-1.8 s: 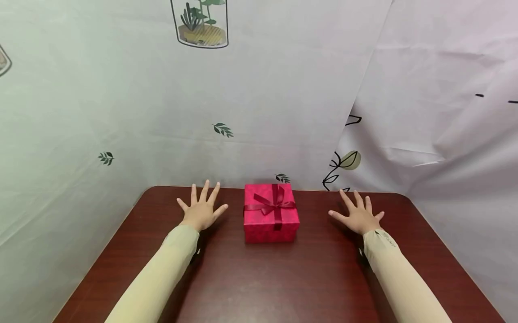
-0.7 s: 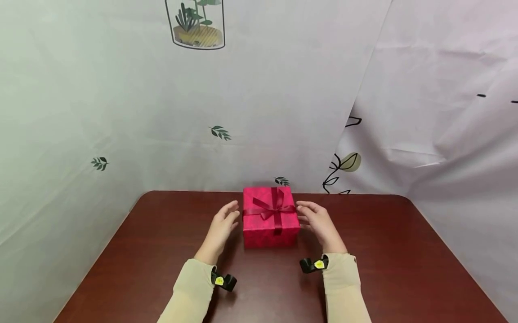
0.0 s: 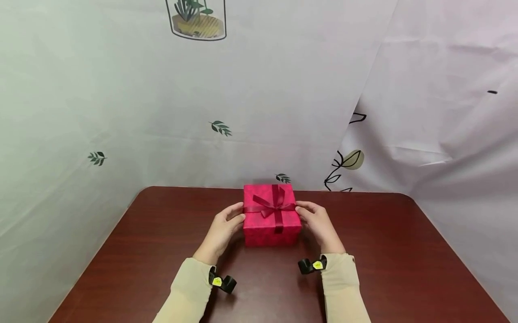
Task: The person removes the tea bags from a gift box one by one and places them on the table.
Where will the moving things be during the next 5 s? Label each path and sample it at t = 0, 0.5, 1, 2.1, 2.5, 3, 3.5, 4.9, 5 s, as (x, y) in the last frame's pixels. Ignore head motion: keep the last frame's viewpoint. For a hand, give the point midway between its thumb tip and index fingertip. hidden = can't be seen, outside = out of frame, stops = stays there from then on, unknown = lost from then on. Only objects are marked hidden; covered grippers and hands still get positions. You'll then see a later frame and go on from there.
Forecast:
red gift box lid with ribbon bow: (271, 206) (272, 205) (273, 200) (239, 194) (224, 196) (207, 201) (200, 214) (205, 219) (205, 219)
left hand: (240, 211) (240, 210) (240, 205) (205, 193) (189, 191) (173, 191) (167, 202) (176, 215) (176, 215)
right hand: (294, 206) (295, 205) (297, 199) (266, 203) (248, 210) (227, 221) (214, 235) (218, 241) (218, 241)

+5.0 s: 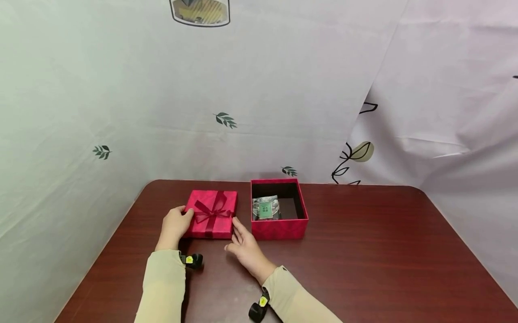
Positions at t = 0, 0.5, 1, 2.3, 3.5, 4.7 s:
left hand: (181, 209) (185, 205) (195, 199) (253, 212) unknown
right hand: (224, 236) (221, 236) (222, 231) (280, 198) (274, 212) (270, 205)

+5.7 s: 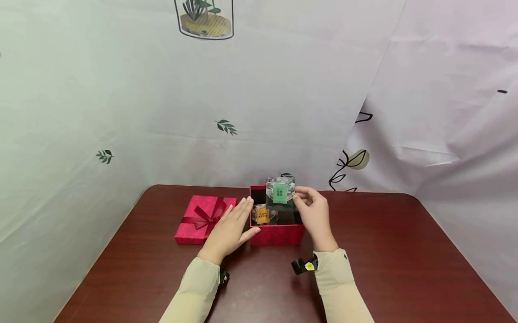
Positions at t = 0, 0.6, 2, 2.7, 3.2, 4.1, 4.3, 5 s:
tea bag with green label: (280, 193) (314, 184) (313, 210) stops
right hand: (291, 192) (329, 186) (322, 210) (323, 206) (311, 196) (281, 201) (278, 202) (269, 208)

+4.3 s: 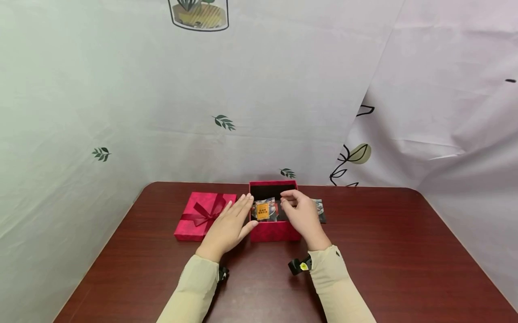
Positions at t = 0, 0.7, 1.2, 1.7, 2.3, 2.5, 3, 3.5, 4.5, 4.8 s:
tea bag with orange label: (263, 211) (262, 211) (262, 212) (261, 211) (261, 208) (261, 206) (264, 203) (276, 192) (332, 188) (337, 196)
right hand: (277, 199) (269, 205) (267, 208) (266, 208) (265, 204) (265, 201) (267, 196) (283, 186) (345, 184) (350, 191)

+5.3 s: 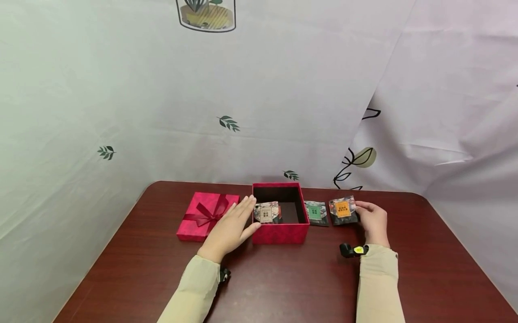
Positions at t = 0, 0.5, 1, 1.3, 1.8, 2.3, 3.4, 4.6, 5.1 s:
right hand: (356, 205) (355, 211) (355, 208) (347, 198) (319, 191) (286, 198) (276, 216) (269, 211) (266, 210)

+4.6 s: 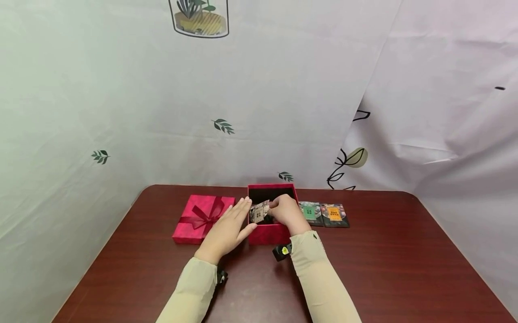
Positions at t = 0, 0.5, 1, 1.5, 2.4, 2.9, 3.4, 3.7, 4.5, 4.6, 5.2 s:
tea bag with beige label: (259, 214) (258, 212) (258, 210) (260, 205) (281, 195) (306, 188) (336, 189) (349, 195) (362, 213) stops
right hand: (264, 212) (261, 211) (261, 206) (265, 201) (293, 191) (320, 184) (351, 185) (363, 191) (376, 210) stops

